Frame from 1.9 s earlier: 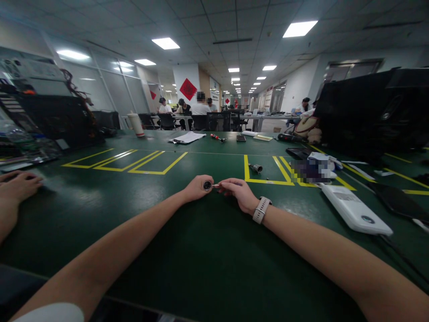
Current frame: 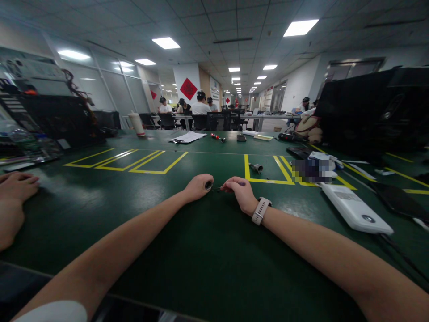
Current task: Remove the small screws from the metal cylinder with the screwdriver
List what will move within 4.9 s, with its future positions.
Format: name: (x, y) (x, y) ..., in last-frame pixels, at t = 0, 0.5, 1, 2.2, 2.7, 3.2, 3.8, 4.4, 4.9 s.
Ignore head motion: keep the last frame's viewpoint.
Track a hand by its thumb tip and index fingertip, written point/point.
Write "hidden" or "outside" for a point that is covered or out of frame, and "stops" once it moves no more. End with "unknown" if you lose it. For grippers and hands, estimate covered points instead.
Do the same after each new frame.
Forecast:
hollow metal cylinder: (209, 185) (208, 185) (208, 184) (209, 186) (209, 186) (209, 184) (206, 180) (186, 170) (185, 192)
purple-handled screwdriver: (230, 185) (224, 187) (224, 186) (228, 184) (228, 184) (228, 185) (228, 181) (210, 189) (230, 261)
left hand: (209, 186)/(212, 187) (213, 187)/(211, 187) (210, 186)/(211, 187) (210, 187)/(211, 189) (210, 187)/(212, 188) (209, 186)/(212, 188) (208, 181)/(208, 181) (201, 170)/(192, 172) (184, 191)/(187, 183)
right hand: (224, 178)/(222, 176) (216, 189)/(213, 189) (217, 188)/(214, 187) (221, 183)/(218, 186) (220, 184)/(217, 186) (220, 184)/(218, 185) (225, 175)/(222, 183) (202, 191)/(202, 187) (236, 274)/(215, 278)

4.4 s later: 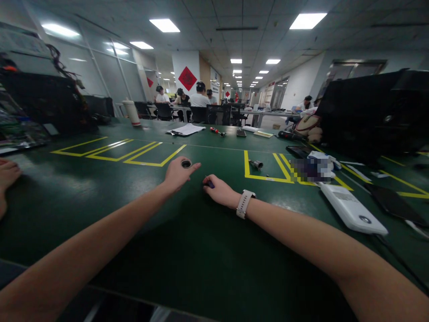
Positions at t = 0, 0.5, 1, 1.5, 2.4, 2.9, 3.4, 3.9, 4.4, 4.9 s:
hollow metal cylinder: (186, 164) (186, 187) (198, 197) (218, 219) (231, 237) (231, 243) (229, 244) (218, 224) (220, 227) (228, 232)
purple-handled screwdriver: (210, 184) (232, 260) (249, 216) (265, 228) (286, 290) (274, 308) (284, 299) (268, 227) (269, 237) (289, 277)
small metal screw: hidden hidden (234, 240) (234, 240) (234, 240) (234, 240) (234, 240) (234, 240) (238, 242) (241, 230)
left hand: (201, 164)/(192, 166) (184, 185)/(188, 178) (196, 203)/(199, 188) (218, 226)/(216, 206) (232, 245)/(231, 221) (235, 242)/(235, 236) (236, 239)/(234, 234) (223, 231)/(212, 216) (221, 229)/(217, 215) (232, 237)/(223, 223)
right hand: (201, 186)/(201, 182) (237, 272)/(216, 276) (247, 217)/(237, 215) (258, 215)/(255, 232) (276, 292)/(260, 293) (265, 298)/(254, 307) (276, 300)/(262, 309) (265, 218)/(257, 230) (257, 231)/(255, 248) (285, 278)/(263, 269)

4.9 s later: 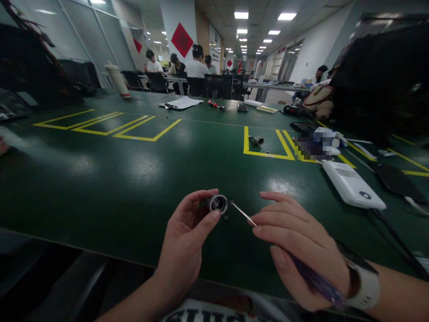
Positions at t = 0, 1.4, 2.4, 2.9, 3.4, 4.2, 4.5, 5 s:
hollow metal cylinder: (218, 205) (221, 216) (223, 212) stops
purple-handled screwdriver: (280, 249) (257, 273) (257, 269) (260, 255) (264, 255) (263, 262) (263, 256) (265, 252)
left hand: (222, 209)/(213, 196) (225, 215)/(226, 208) (229, 215)/(226, 198) (228, 216)/(223, 197) (228, 215)/(222, 197) (226, 213)/(220, 206) stops
right hand: (275, 249)/(252, 240) (249, 267)/(236, 267) (248, 258)/(236, 254) (251, 248)/(236, 245) (254, 251)/(236, 244) (254, 253)/(237, 250) (254, 251)/(234, 244) (255, 248)/(234, 239)

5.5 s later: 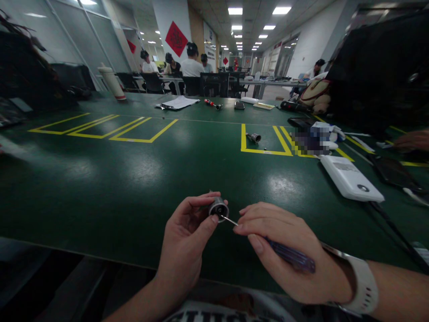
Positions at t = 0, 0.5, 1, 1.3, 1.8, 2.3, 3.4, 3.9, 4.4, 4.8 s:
hollow metal cylinder: (219, 210) (219, 211) (215, 189) (219, 169) (214, 164) (212, 168) (212, 175) (208, 154) (205, 154) (210, 164)
purple-handled screwdriver: (265, 241) (265, 210) (254, 191) (256, 178) (252, 169) (233, 191) (231, 202) (250, 197) (249, 204) (248, 210)
small metal screw: hidden hidden (223, 216) (223, 216) (223, 216) (223, 216) (223, 216) (223, 216) (225, 216) (225, 194)
left hand: (221, 214)/(213, 204) (222, 216)/(216, 204) (219, 191)/(216, 179) (223, 174)/(224, 160) (217, 166)/(219, 155) (215, 171)/(219, 160) (216, 175)/(221, 166) (212, 157)/(211, 152) (206, 154)/(208, 149) (214, 167)/(213, 157)
right hand: (254, 237)/(232, 239) (253, 206)/(243, 216) (252, 188)/(241, 189) (257, 173)/(245, 175) (252, 167)/(243, 167) (230, 194)/(215, 183) (226, 204)/(215, 197) (241, 191)/(239, 203) (239, 200)/(236, 217) (243, 209)/(229, 208)

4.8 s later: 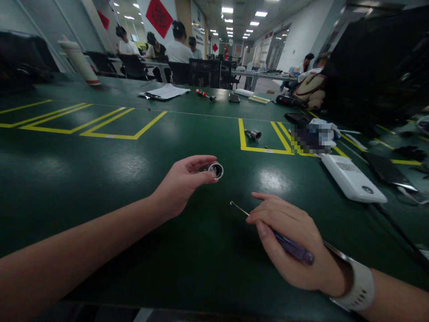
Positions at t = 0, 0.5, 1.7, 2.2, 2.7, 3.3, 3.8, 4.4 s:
hollow metal cylinder: (215, 170) (226, 187) (222, 191) (216, 177) (215, 171) (206, 166) (207, 170) (207, 175)
purple-handled screwdriver: (271, 232) (262, 224) (257, 235) (261, 241) (265, 248) (248, 168) (242, 180) (241, 177)
left hand: (221, 174)/(218, 161) (230, 189)/(233, 177) (228, 189)/(231, 181) (220, 175)/(223, 169) (222, 178)/(222, 164) (214, 172)/(208, 164) (216, 172)/(209, 173) (216, 175)/(211, 178)
right hand: (263, 229)/(247, 230) (255, 224)/(237, 214) (251, 231)/(235, 221) unknown

